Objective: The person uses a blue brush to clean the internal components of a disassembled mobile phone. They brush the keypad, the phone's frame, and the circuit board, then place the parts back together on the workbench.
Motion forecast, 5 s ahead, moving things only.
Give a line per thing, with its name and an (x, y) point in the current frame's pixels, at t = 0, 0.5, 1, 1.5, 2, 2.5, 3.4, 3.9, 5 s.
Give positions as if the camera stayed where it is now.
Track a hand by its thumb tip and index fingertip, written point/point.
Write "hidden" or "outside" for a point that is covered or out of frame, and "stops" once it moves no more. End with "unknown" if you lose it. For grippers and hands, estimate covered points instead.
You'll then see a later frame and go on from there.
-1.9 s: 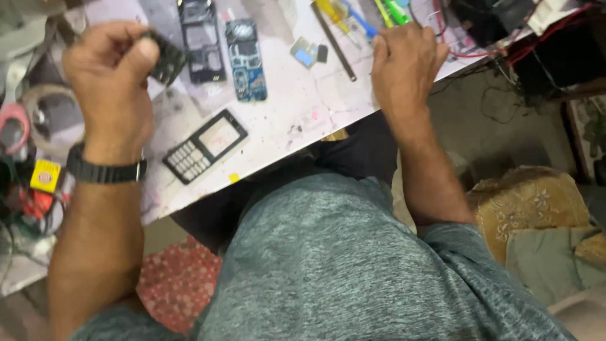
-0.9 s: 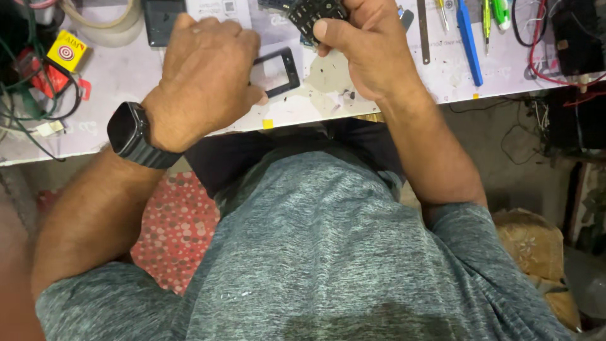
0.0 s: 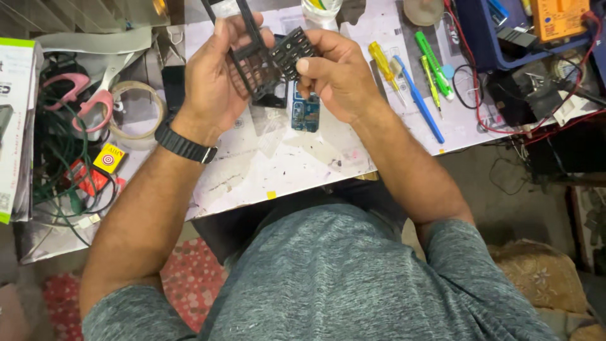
black phone keypad with beige backing: (293, 54) (289, 66) (263, 74) (266, 73) (263, 82) (279, 68) (277, 79) (281, 74) (278, 64)
black phone front cover: (246, 49) (254, 57) (253, 56) (256, 55) (254, 60) (274, 45) (273, 59) (277, 53) (279, 43)
left hand: (214, 21)/(258, 19) (222, 39)/(259, 30) (217, 36)/(264, 26) (221, 40)/(265, 29) (211, 35)/(266, 33) (260, 61)/(259, 37) (264, 72)/(253, 66) (270, 85)/(261, 40) (270, 76)/(254, 26)
right hand: (303, 64)/(296, 46) (294, 70)/(293, 57) (276, 86)/(264, 75) (276, 88)/(261, 73) (289, 78)/(289, 57) (288, 72)/(288, 66) (291, 67)/(295, 56) (296, 62)/(298, 59) (294, 78)/(291, 59)

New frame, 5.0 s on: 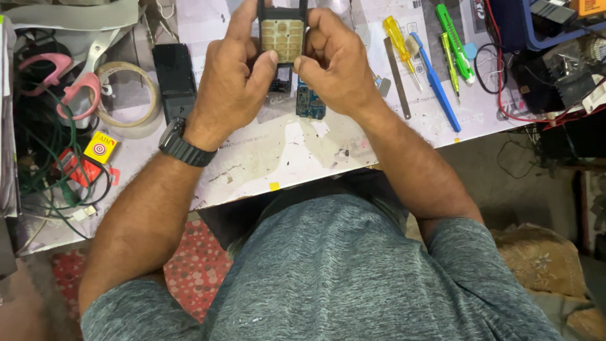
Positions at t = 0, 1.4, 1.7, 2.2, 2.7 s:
black phone keypad with beige backing: (281, 40) (290, 53) (254, 49) (263, 45) (281, 43)
black phone front cover: (282, 14) (281, 25) (233, 23) (247, 23) (273, 12)
left hand: (272, 55)/outside (253, 55)/(276, 2) (226, 19)/(255, 11) (214, 20)/(267, 1) (255, 37)/(264, 26)
right hand: (299, 57)/(297, 35) (300, 37)/(293, 44) (263, 71)/(284, 44) (259, 87)/(273, 56) (311, 45)/(302, 37)

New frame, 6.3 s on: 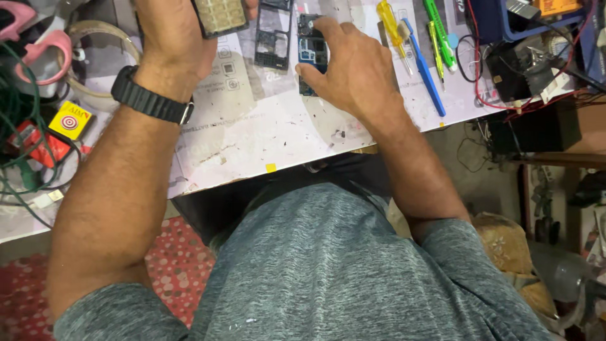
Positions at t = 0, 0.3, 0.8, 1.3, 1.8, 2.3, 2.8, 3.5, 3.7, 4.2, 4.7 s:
black phone keypad with beige backing: (221, 11) (224, 12) (224, 14) (233, 24) (235, 30) hidden hidden (207, 35) stops
black phone front cover: (220, 5) outside outside outside outside outside (231, 8) outside stops
black phone inner frame: (274, 30) (274, 30) (274, 30) (274, 30) (273, 14) (290, 31) (291, 42) outside outside outside outside
blue phone circuit board: (312, 53) (308, 35) (311, 24) (325, 16) stops
left hand: outside outside outside outside outside outside (223, 4)/outside (279, 6)/outside outside outside outside
right hand: (303, 70)/(320, 23) (303, 64)/(317, 17) (302, 45)/(313, 7) (286, 35)/outside (255, 41)/(282, 20) (271, 69)/(294, 50) (281, 74)/(296, 45) (275, 58)/outside (265, 64)/outside (357, 27)/(368, 9) (360, 48)/(365, 31)

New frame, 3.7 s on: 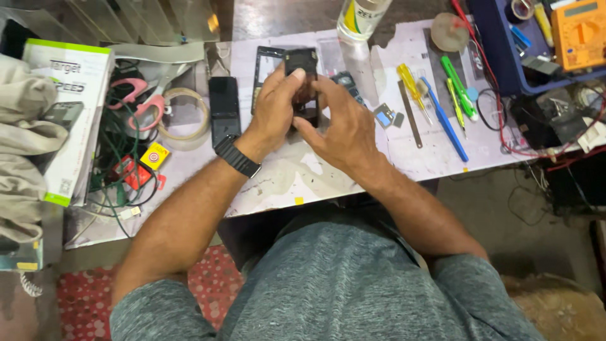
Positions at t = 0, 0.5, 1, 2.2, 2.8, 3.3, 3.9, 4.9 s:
black phone inner frame: (302, 85) (289, 87) (299, 87) (295, 85) (296, 88) (298, 95) (305, 139) (278, 161)
blue phone circuit board: (348, 90) (348, 90) (348, 90) (335, 108) (338, 113) (341, 110) (345, 126) (327, 143)
small metal shield with white label: (383, 116) (383, 116) (383, 116) hidden hidden hidden hidden (374, 124)
left hand: (299, 72)/(311, 69) (276, 61)/(305, 64) (273, 63)/(310, 71) (315, 98)/(303, 80) (315, 102)/(308, 79) (307, 86)/(303, 80) (301, 122)/(308, 105) (280, 143)/(267, 128)
right hand: (299, 122)/(316, 79) (375, 94)/(382, 82) (378, 109)/(381, 96) (330, 127)/(342, 91) (356, 106)/(330, 111) (360, 103)/(338, 102) (351, 128)/(353, 112) (370, 124)/(377, 108)

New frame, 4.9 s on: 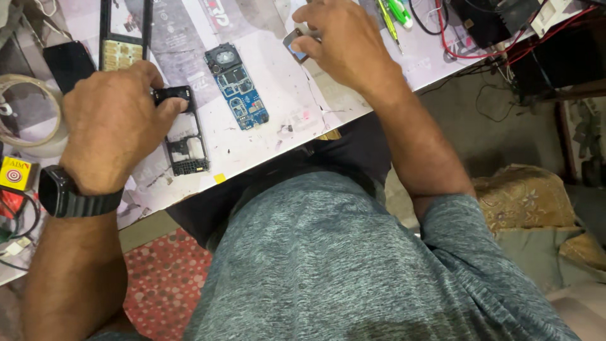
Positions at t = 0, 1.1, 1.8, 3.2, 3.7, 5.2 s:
black phone inner frame: (182, 131) (180, 160) stops
blue phone circuit board: (237, 86) (237, 86) (237, 86) (237, 86) (231, 90) (252, 106)
small metal shield with white label: (297, 45) (247, 43) (238, 61) (252, 57) (249, 66) (255, 103)
left hand: (183, 103)/(156, 86) (226, 57)/(220, 40) (209, 55)/(215, 41) (225, 100)/(197, 63) (218, 97)/(200, 59) (233, 104)/(204, 68)
right hand: (297, 45)/(301, 19) (258, 39)/(259, 37) (252, 86)/(241, 40) (258, 51)/(254, 35) (256, 58)/(247, 48) (237, 84)/(235, 52)

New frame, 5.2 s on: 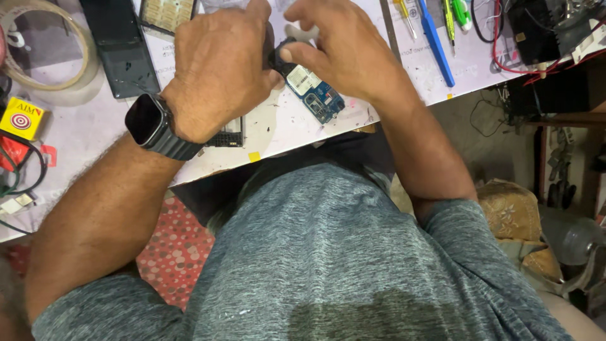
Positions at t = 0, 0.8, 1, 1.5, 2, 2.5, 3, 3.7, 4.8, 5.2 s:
blue phone circuit board: (308, 82) (323, 35) (324, 16) outside outside outside outside outside (306, 18) (305, 17)
small metal shield with white label: (303, 80) (326, 38) (325, 20) outside outside outside outside (299, 4) (311, 24) (310, 22)
left hand: (279, 76)/(260, 30) (294, 46)/(274, 32) (307, 21)/outside outside outside outside outside (290, 9)/outside (297, 48)/outside (300, 40)/(303, 0)
right hand: (289, 56)/(295, 21) (313, 56)/(336, 12) (305, 42)/outside (298, 11)/outside outside (282, 14)/outside outside (313, 3)/outside (332, 17)/outside (324, 17)/outside

